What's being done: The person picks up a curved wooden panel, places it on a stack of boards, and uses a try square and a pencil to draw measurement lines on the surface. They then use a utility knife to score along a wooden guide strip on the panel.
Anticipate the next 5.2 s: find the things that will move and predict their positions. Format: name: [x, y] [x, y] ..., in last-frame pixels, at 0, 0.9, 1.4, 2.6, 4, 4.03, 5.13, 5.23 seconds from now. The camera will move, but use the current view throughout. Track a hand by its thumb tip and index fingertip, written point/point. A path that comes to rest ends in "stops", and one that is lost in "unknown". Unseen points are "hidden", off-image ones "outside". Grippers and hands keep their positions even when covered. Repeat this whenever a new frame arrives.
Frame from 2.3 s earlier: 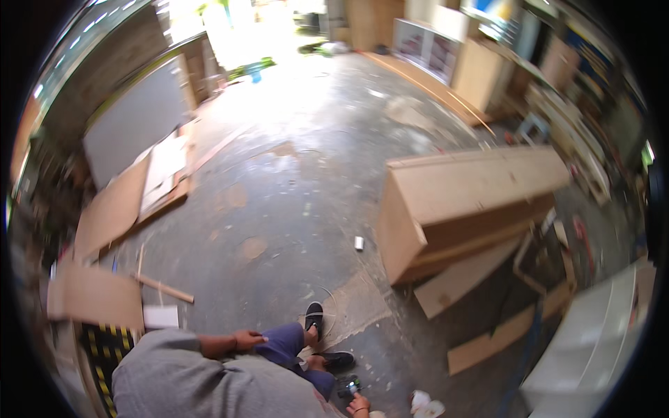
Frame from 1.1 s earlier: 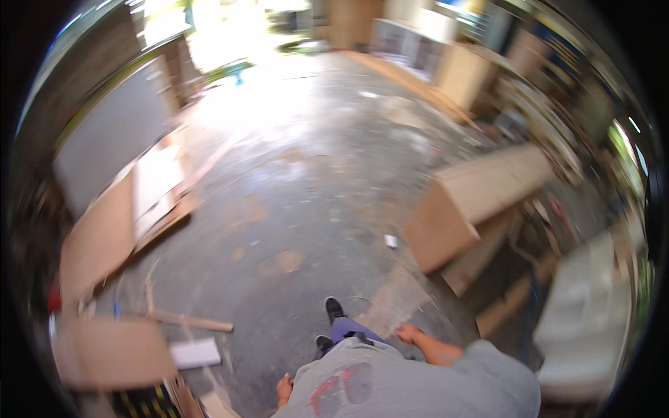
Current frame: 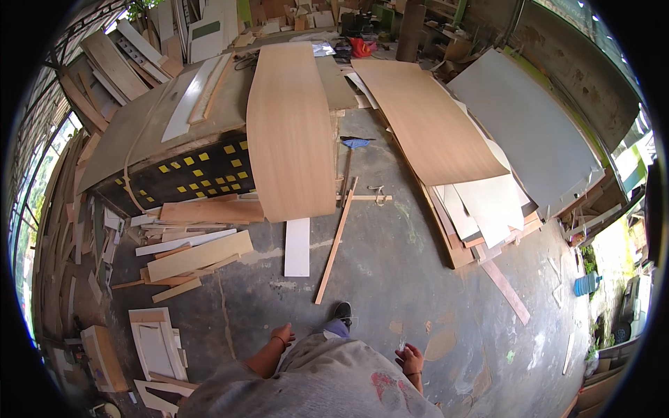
long flexible wood-grain panel: [292, 127] [292, 127] [277, 129] [273, 134] [277, 123] [276, 123] [290, 106] [289, 102]
left hand: [289, 323]/[291, 329] [322, 239]/[329, 242] [330, 219]/[335, 217] [368, 189]/[369, 186] [366, 176]/[368, 174] [366, 176]/[368, 174] [355, 158]/[359, 161] [352, 154]/[357, 156]
right hand: [405, 348]/[405, 344] [367, 140]/[363, 141] [320, 114]/[320, 121] [310, 114]/[311, 117] [317, 107]/[319, 110] [317, 107]/[319, 109] [324, 76]/[327, 77] [322, 74]/[324, 75]

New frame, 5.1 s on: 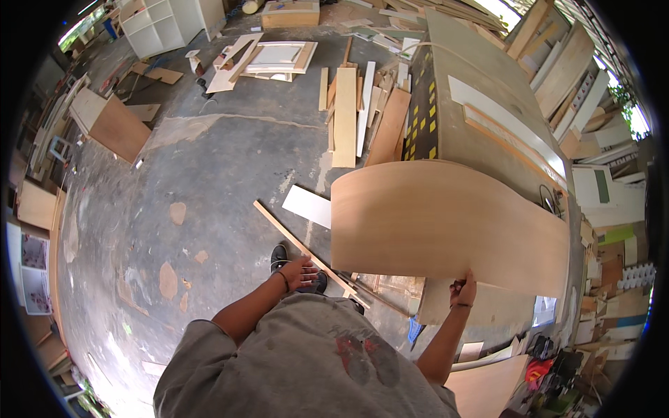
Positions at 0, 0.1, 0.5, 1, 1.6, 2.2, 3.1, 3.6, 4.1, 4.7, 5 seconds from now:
long flexible wood-grain panel: [450, 219] [453, 218] [473, 191] [477, 163] [421, 164] [403, 235] [395, 171] [181, 115] [114, 132] [111, 77] [103, 72]
left hand: [308, 256]/[312, 265] [318, 257]/[320, 267] [333, 249]/[345, 274] [324, 220]/[348, 234] [257, 198]/[265, 194] [168, 203]/[178, 190] [95, 175]/[96, 167] [79, 219]/[86, 211] [82, 253]/[87, 242] [76, 218]/[81, 209] [76, 207]/[80, 201]
right hand: [468, 269]/[466, 273] [471, 264]/[468, 267] [479, 233]/[477, 233] [499, 198]/[498, 196] [515, 228]/[513, 221] [459, 294]/[454, 279] [539, 251]/[538, 238] [558, 114]/[549, 103] outside outside outside

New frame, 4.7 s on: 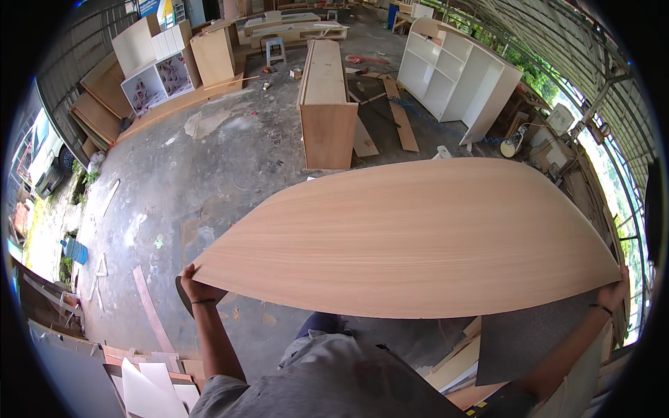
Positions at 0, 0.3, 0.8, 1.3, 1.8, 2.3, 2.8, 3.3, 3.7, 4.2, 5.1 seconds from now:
long flexible wood-grain panel: [402, 236] [390, 149] [394, 68] [378, 39] [360, 35] [361, 34] [346, 22] [333, 31] [335, 46] [334, 66] [336, 75]
left hand: [192, 264]/[207, 257] [204, 228]/[217, 219] [224, 159]/[233, 154] [247, 140]/[251, 138] [279, 111]/[280, 110] [324, 84]/[318, 87] [342, 84]/[335, 87] [349, 73]/[341, 77] [362, 66]/[353, 69] [365, 81]/[358, 86] [363, 86]/[360, 89]
right hand: [624, 266]/[620, 258] [586, 164]/[580, 161] [507, 57]/[506, 57] [445, 20]/[443, 20] [414, 18]/[411, 19] [389, 21]/[388, 22] [362, 0]/[359, 1] [347, 17]/[343, 18] [347, 41]/[344, 43] [348, 61]/[349, 64] [325, 63]/[320, 63]

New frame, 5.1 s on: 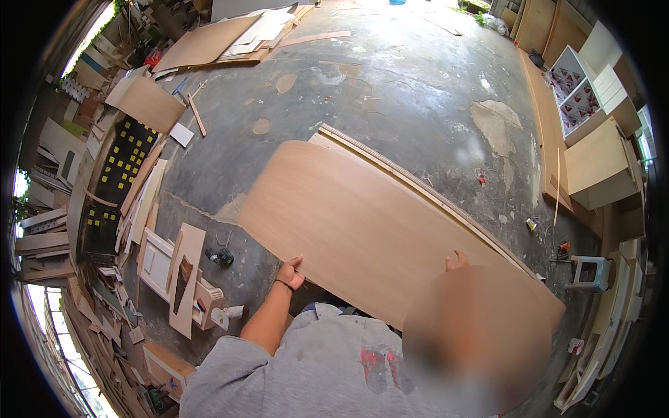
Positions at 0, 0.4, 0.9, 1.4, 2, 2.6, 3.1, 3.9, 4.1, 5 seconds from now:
long flexible wood-grain panel: [376, 240] [359, 229] [375, 238] [375, 234] [367, 225] [391, 244] [417, 264] [392, 243] [391, 239] [408, 258]
left hand: [300, 255]/[305, 251] [265, 240]/[274, 241] [260, 236]/[254, 233] [304, 258]/[297, 256] [288, 240]/[281, 244] [290, 241]/[289, 247] [289, 240]/[290, 243] [289, 245]/[283, 249] stops
right hand: [447, 258]/[455, 250] [405, 216]/[415, 203] [421, 216]/[431, 211] [447, 232]/[456, 228] [416, 214]/[425, 202] [420, 213]/[426, 208] [444, 222]/[451, 220] [482, 252]/[490, 259] [484, 251]/[488, 253] [480, 253]/[482, 255]

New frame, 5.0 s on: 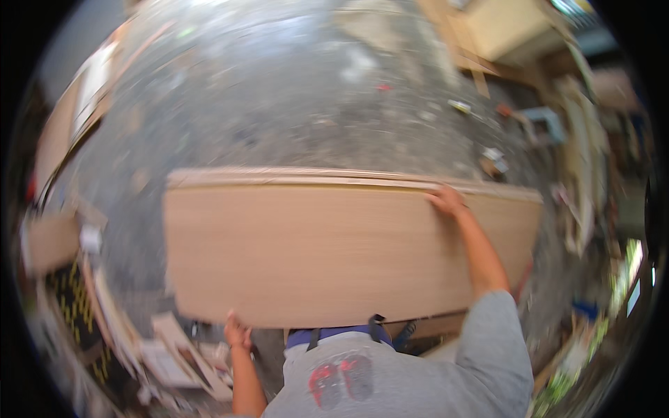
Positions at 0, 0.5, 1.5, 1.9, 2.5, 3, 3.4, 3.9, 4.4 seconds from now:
long flexible wood-grain panel: [350, 254] [391, 251] [429, 253] [456, 274] [460, 261] [478, 255] [426, 261] [333, 246] [352, 240]
left hand: [231, 314]/[235, 312] [220, 302]/[226, 302] [221, 293]/[229, 295] [199, 288]/[207, 283] [188, 278]/[199, 268] [185, 275]/[198, 262] [174, 300]/[182, 285] [219, 301]/[221, 300] [197, 236]/[168, 232]
right hand: [427, 198]/[430, 195] [424, 198]/[426, 192] [470, 299]/[471, 295] [531, 276]/[537, 272] [542, 267]/[544, 265] [548, 274]/[547, 271] [497, 280]/[496, 276] [459, 264]/[460, 264] [434, 276]/[452, 274]

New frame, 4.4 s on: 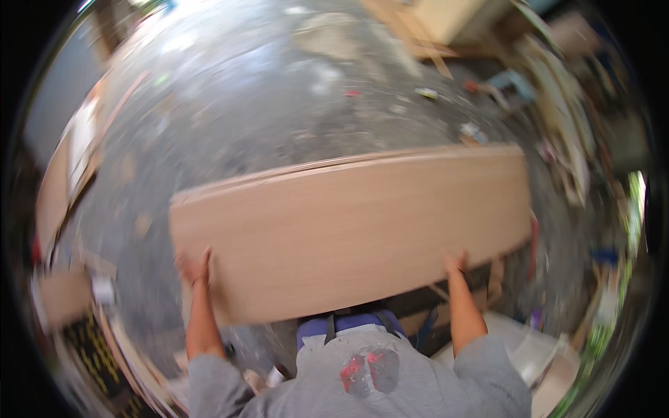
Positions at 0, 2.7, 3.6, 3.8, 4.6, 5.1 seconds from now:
long flexible wood-grain panel: [355, 235] [476, 214] stops

